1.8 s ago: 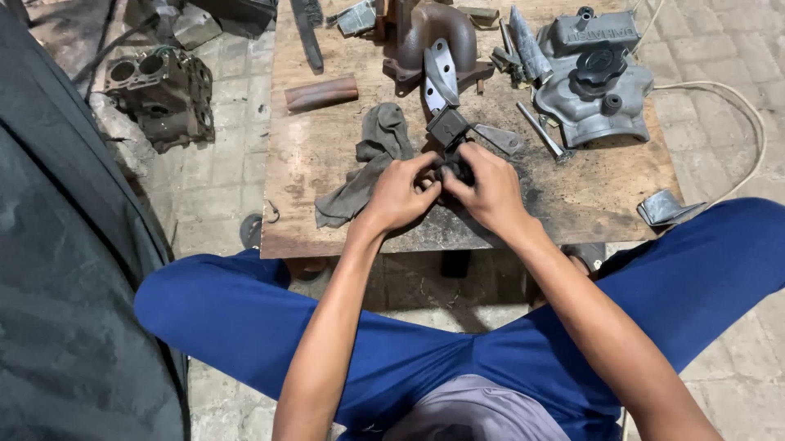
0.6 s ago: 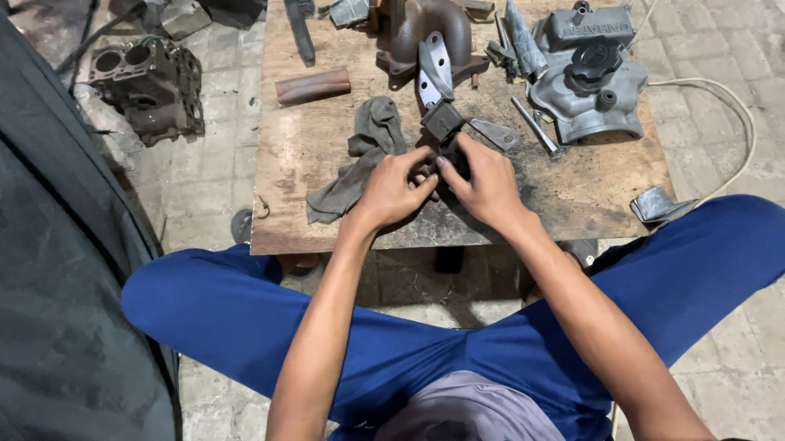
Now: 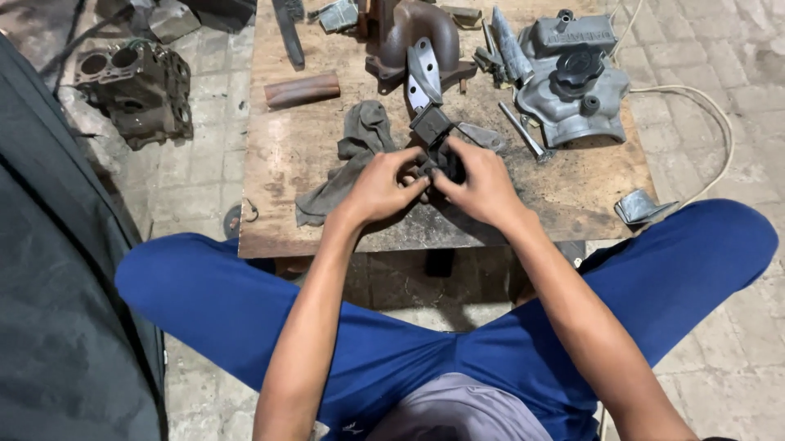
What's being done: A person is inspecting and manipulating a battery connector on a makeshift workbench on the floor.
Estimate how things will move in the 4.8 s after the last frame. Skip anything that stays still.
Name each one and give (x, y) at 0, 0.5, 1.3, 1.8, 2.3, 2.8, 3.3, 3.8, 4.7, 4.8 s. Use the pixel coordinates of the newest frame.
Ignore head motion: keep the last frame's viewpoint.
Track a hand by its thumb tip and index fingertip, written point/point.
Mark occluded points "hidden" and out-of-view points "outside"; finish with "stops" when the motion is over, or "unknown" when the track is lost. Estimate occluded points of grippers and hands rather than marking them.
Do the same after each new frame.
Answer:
right hand: (433, 174)/(449, 161) (433, 174)/(441, 150) (430, 170)/(442, 158) (430, 155)/(439, 155) (423, 173)/(439, 159) (431, 158)/(445, 158) (423, 172)/(440, 157) (424, 168)/(441, 159) (452, 158)/(452, 147) (446, 164)/(445, 153)

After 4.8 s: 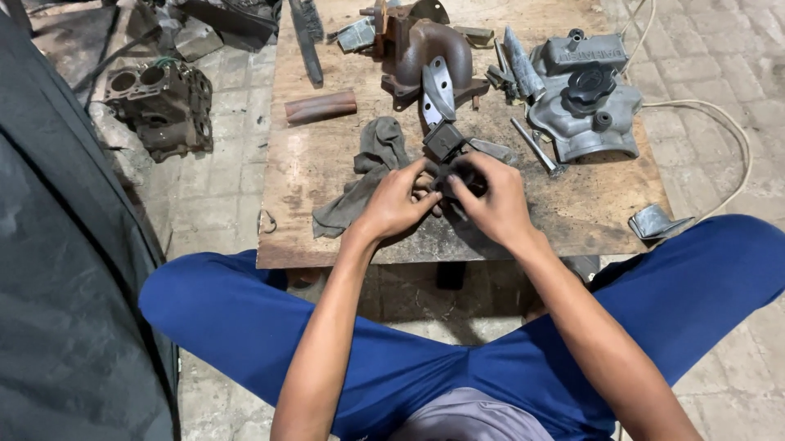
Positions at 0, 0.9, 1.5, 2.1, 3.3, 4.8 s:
right hand: (454, 178)/(453, 167) (446, 186)/(443, 175) (440, 180)/(448, 173) (438, 182)/(450, 169) (439, 179)/(455, 171) (444, 187)/(460, 178)

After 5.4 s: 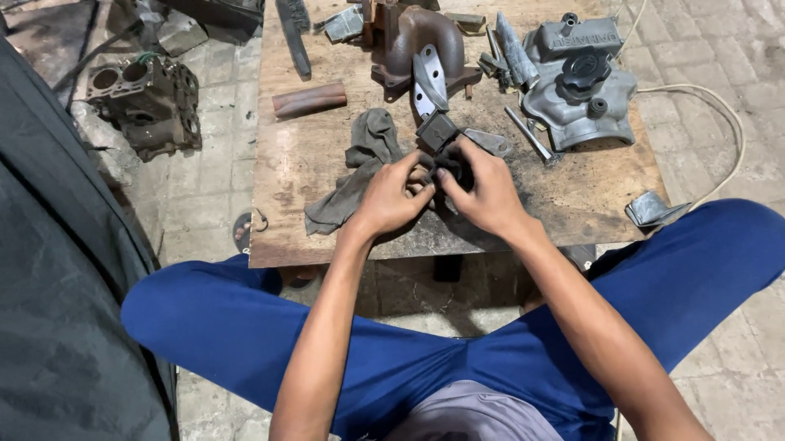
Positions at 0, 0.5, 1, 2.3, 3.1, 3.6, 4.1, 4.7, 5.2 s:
right hand: (440, 176)/(444, 159) (452, 177)/(446, 162) (447, 169)/(448, 165) (426, 182)/(453, 177) (434, 186)/(450, 175) (437, 183)/(450, 176) (441, 181)/(451, 174) (439, 181)/(439, 170) (432, 187)/(447, 172)

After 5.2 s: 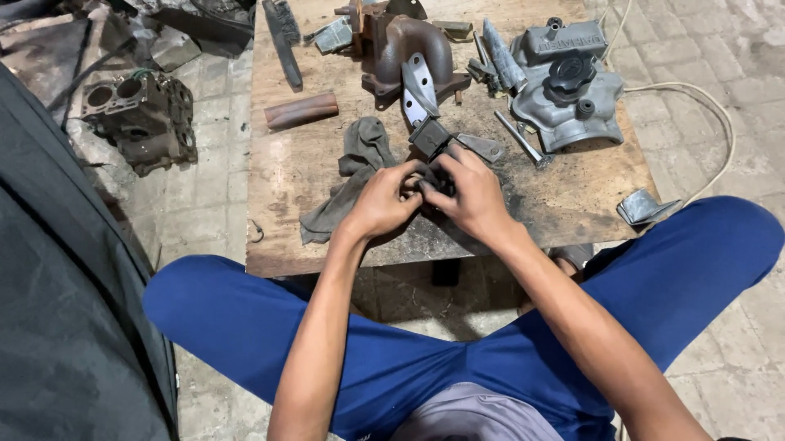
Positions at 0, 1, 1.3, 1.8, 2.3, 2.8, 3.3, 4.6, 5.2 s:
left hand: (420, 198)/(429, 178) (420, 196)/(427, 177) (420, 197)/(427, 178) (421, 197)/(430, 178) (417, 198)/(428, 179) (421, 196)/(428, 178) (424, 195)/(431, 178) (547, 294)/(553, 276) (459, 242)/(459, 233)
right hand: (423, 189)/(437, 173) (424, 179)/(442, 174) (421, 182)/(438, 175) (426, 176)/(442, 174) (414, 187)/(436, 178) (422, 181)/(438, 177) (435, 176)/(445, 169) stops

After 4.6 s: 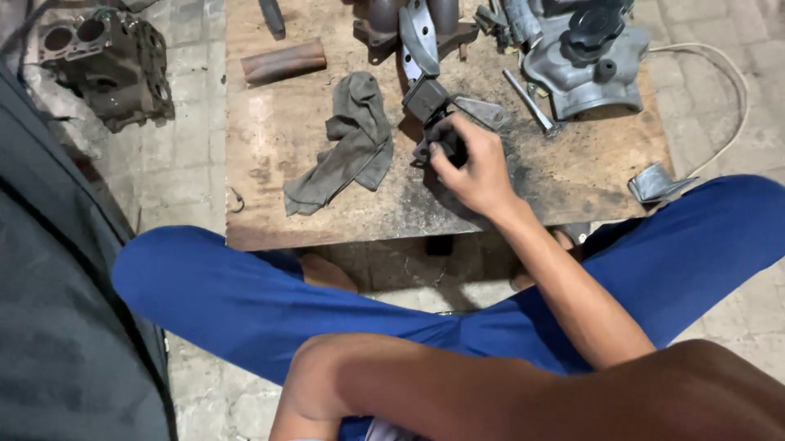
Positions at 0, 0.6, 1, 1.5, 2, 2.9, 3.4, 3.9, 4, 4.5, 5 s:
left hand: (547, 278)/(554, 258) (453, 217)/(454, 208) (580, 268)/(584, 254) (580, 306)/(581, 297) (390, 160)/(382, 145) (412, 167)/(407, 151) (412, 167)/(407, 159) stops
right hand: (429, 149)/(429, 137) (426, 150)/(424, 140) (432, 141)/(432, 131) (436, 140)/(435, 121) (430, 144)/(428, 130) (419, 151)/(434, 140) (417, 152)/(429, 133) (411, 160)/(433, 137) (409, 161)/(433, 137) (417, 148)/(434, 141) (426, 141)/(433, 135)

